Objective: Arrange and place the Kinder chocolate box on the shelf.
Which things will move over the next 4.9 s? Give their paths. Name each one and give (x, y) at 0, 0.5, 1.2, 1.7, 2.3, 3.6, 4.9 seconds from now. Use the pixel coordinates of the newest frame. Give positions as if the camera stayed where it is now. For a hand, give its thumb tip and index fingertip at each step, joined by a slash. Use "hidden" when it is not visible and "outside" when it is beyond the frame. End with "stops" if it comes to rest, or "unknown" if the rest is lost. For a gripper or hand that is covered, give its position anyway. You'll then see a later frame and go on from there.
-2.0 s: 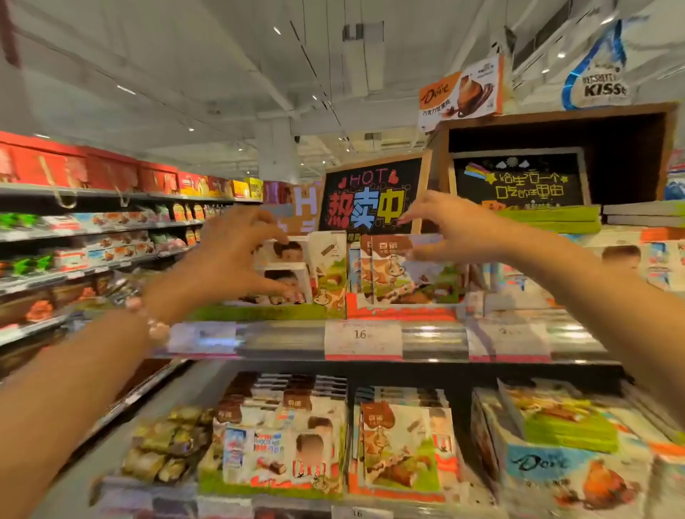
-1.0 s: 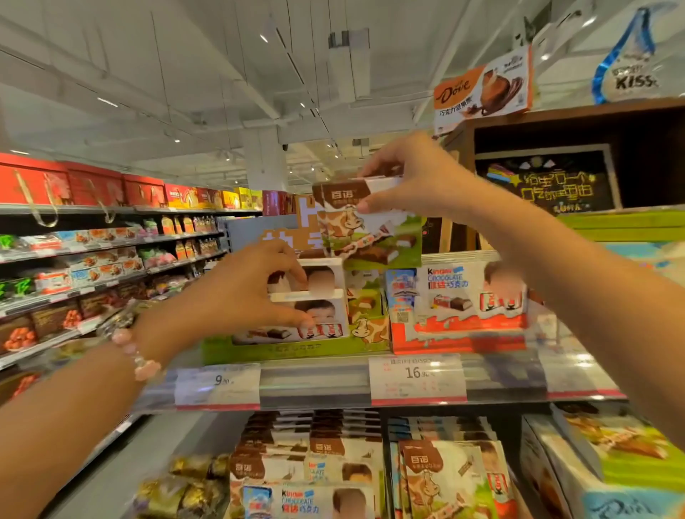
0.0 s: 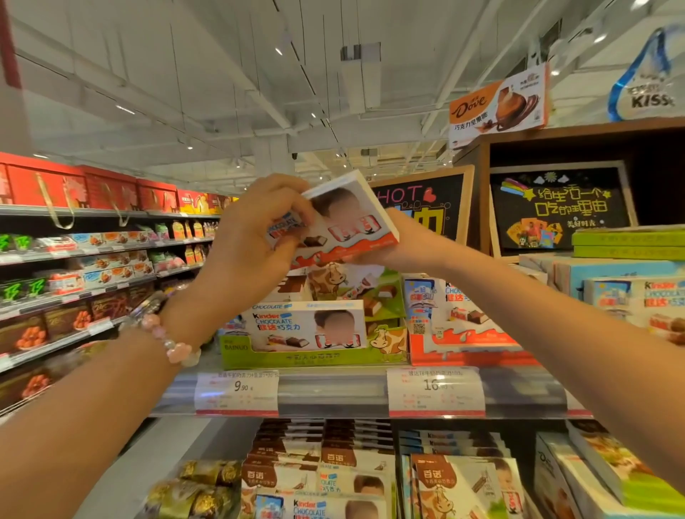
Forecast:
brown, white and green cow-print chocolate box: (353, 289) (357, 290) (377, 298) stops
white and red Kinder chocolate box: (326, 227) (345, 227) (442, 222) (484, 283) (476, 300) (462, 320) hidden
white and red Kinder chocolate box: (298, 327) (298, 327) (298, 327) (298, 327) (292, 325) (309, 318) (474, 292)
left hand: (293, 232)/(313, 219) (323, 227)/(325, 208) (391, 234)/(373, 201) (329, 329)/(322, 305) (315, 326)/(304, 308) (338, 291)/(325, 293) (411, 262)/(411, 265)
right hand: (345, 262)/(340, 237) (353, 289)/(345, 245) (473, 197)/(453, 173) (512, 258)/(495, 244) (496, 277)/(486, 264) (335, 306)/(327, 281) (516, 271)/(510, 252)

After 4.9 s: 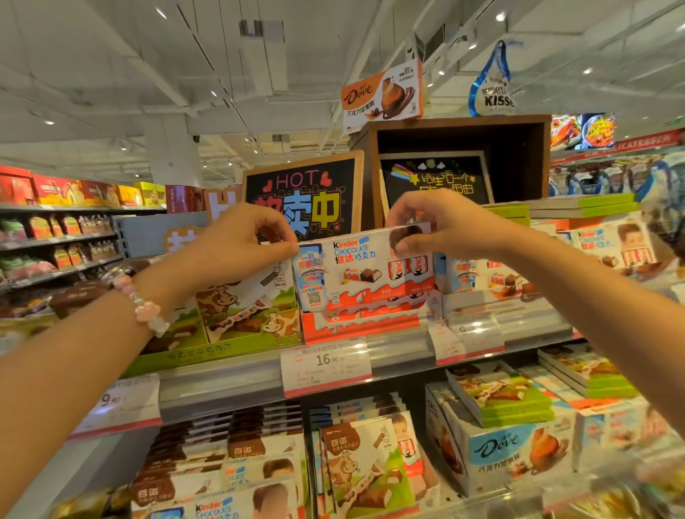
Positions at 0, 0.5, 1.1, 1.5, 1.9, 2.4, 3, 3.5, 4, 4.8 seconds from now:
white and red Kinder chocolate box: (364, 270) (364, 273) (365, 288) (362, 292) (353, 298) stops
stack of green and white chocolate boxes: (506, 214) (506, 214) (506, 214) (506, 214) (506, 214) (519, 217) (510, 212) (476, 167) (328, 185) (92, 240)
stack of green and white chocolate boxes: (581, 207) (581, 207) (581, 207) (581, 207) (581, 207) (591, 207) (599, 193) (554, 172) (432, 186) (207, 210)
left hand: (299, 244)/(299, 247) (306, 243)/(302, 249) (320, 270)/(313, 263) (320, 275)/(312, 253) (401, 230)/(386, 230) (566, 202)/(477, 205) (532, 224)/(459, 190) (460, 180)/(410, 141) (323, 216)/(270, 174) (142, 291)/(96, 204)
right hand: (392, 247)/(386, 230) (387, 246)/(385, 236) (393, 270)/(390, 255) (396, 252)/(382, 239) (517, 167)/(502, 162) (551, 189)/(568, 186) (551, 187)/(575, 182) (524, 160)/(519, 164) (406, 178)/(406, 183) (255, 208)/(253, 195)

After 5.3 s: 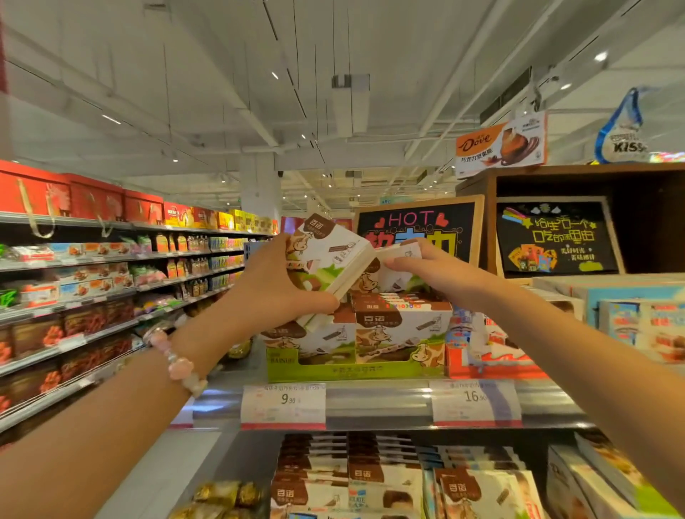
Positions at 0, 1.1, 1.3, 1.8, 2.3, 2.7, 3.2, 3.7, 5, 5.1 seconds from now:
stack of green and white chocolate boxes: (326, 260) (322, 246) (317, 243) (309, 266) (308, 283) (309, 293) (311, 291) hidden hidden hidden
stack of green and white chocolate boxes: (394, 270) (387, 282) stops
white and red Kinder chocolate box: (648, 330) (648, 330) (648, 330) (648, 330) (648, 330) (648, 330) (648, 330) (648, 330) (668, 317) (674, 311)
left hand: (343, 301)/(313, 245) (342, 275)/(303, 236) (350, 286)/(291, 218) (291, 344)/(282, 301) (293, 338)/(299, 251) (292, 331)/(297, 277) (317, 306)/(311, 260) (483, 274)/(486, 266) outside outside
right hand: (385, 264)/(389, 250) (314, 237)/(320, 210) (320, 244)/(316, 210) (318, 265)/(301, 230) (320, 261)/(303, 260) (322, 283)/(301, 285) (365, 247)/(347, 237) (542, 261)/(532, 254) outside outside

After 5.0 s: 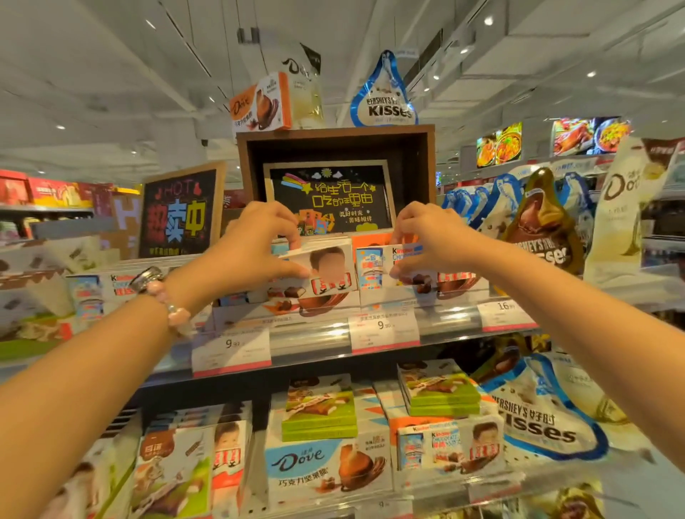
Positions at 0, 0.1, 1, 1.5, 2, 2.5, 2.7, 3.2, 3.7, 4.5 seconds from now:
white and red Kinder chocolate box: (289, 273) (290, 267) (133, 257) (69, 316) (74, 342) (78, 337) (78, 335) (69, 336) (101, 255) (149, 179)
white and red Kinder chocolate box: (420, 268) (421, 267) (303, 222) (167, 185) (105, 172) (102, 244) (123, 255) hidden hidden (115, 263)
left hand: (313, 272)/(302, 256) (311, 261)/(301, 245) (161, 232)/(165, 217) (107, 299)/(118, 284) (113, 322)/(118, 309) (116, 314)/(126, 299) (117, 315)/(122, 301) (122, 307)/(118, 297) (91, 310)/(104, 252) (108, 298)/(136, 269)
right hand: (382, 272)/(386, 244) (385, 268)/(388, 239) (289, 192)/(303, 172) (197, 166)/(197, 146) (148, 157)/(153, 133) (126, 248)/(116, 226) (134, 256)/(123, 245) (94, 292)/(85, 241) (149, 216)/(130, 219) (202, 174)/(202, 168)

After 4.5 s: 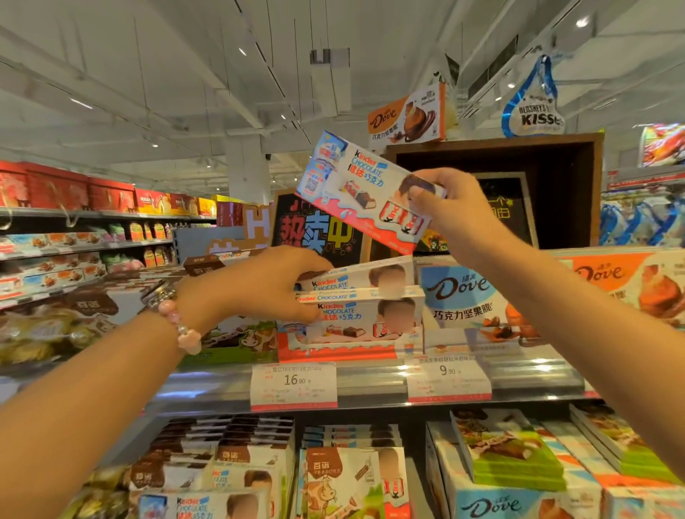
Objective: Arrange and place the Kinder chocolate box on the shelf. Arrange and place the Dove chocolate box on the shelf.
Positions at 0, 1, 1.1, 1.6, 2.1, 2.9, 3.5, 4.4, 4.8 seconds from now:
white and red Kinder chocolate box: (369, 193) (347, 257) (348, 257) (346, 267) hidden hidden hidden hidden hidden
blue and white Dove chocolate box: (487, 297) (487, 297) (487, 297) (487, 297) (487, 297) (493, 299) (499, 277) (530, 225) (511, 257)
orange and white Dove chocolate box: (626, 284) (626, 284) (626, 284) (626, 284) (626, 284) (626, 289) (646, 251) (535, 267) (524, 275)
left hand: (325, 311)/(342, 282) (323, 313)/(331, 274) (322, 312)/(333, 271) (334, 312)/(317, 284) (378, 321)/(389, 237) (525, 295)/(519, 266) (522, 263)/(516, 236) (539, 207)/(543, 168) (526, 242)/(523, 208)
right hand: (410, 188)/(404, 181) (380, 248)/(353, 237) (381, 245)/(355, 237) (374, 251)/(356, 254) (428, 229)/(410, 212) (604, 292)/(579, 252) (619, 250)/(607, 219) (506, 227)/(490, 222) (476, 242)/(486, 240)

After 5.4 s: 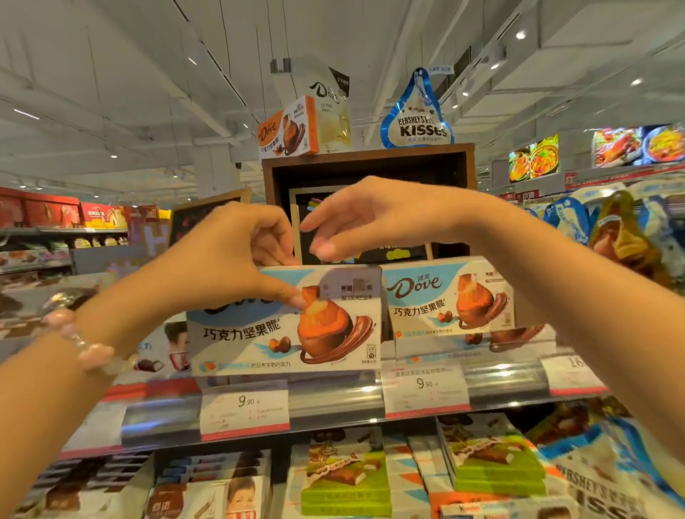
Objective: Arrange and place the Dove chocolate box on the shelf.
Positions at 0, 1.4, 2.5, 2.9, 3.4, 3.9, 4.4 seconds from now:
blue and white Dove chocolate box: (285, 320) (458, 303) (455, 304) (455, 304) (455, 304) hidden hidden
blue and white Dove chocolate box: hidden hidden (309, 268) (423, 196) (469, 271) (463, 310) (466, 306)
left hand: (307, 311)/(295, 259) (339, 318)/(342, 278) (342, 319)/(346, 278) (339, 320)/(342, 275) (412, 268)/(399, 232) (413, 293)/(414, 270) (414, 296)/(417, 262)
right hand: (317, 250)/(298, 234) (469, 282)/(448, 267) (343, 250)/(348, 260) (474, 172)/(455, 180) (513, 237)/(496, 243) (496, 272)/(475, 268) (441, 257)/(437, 268)

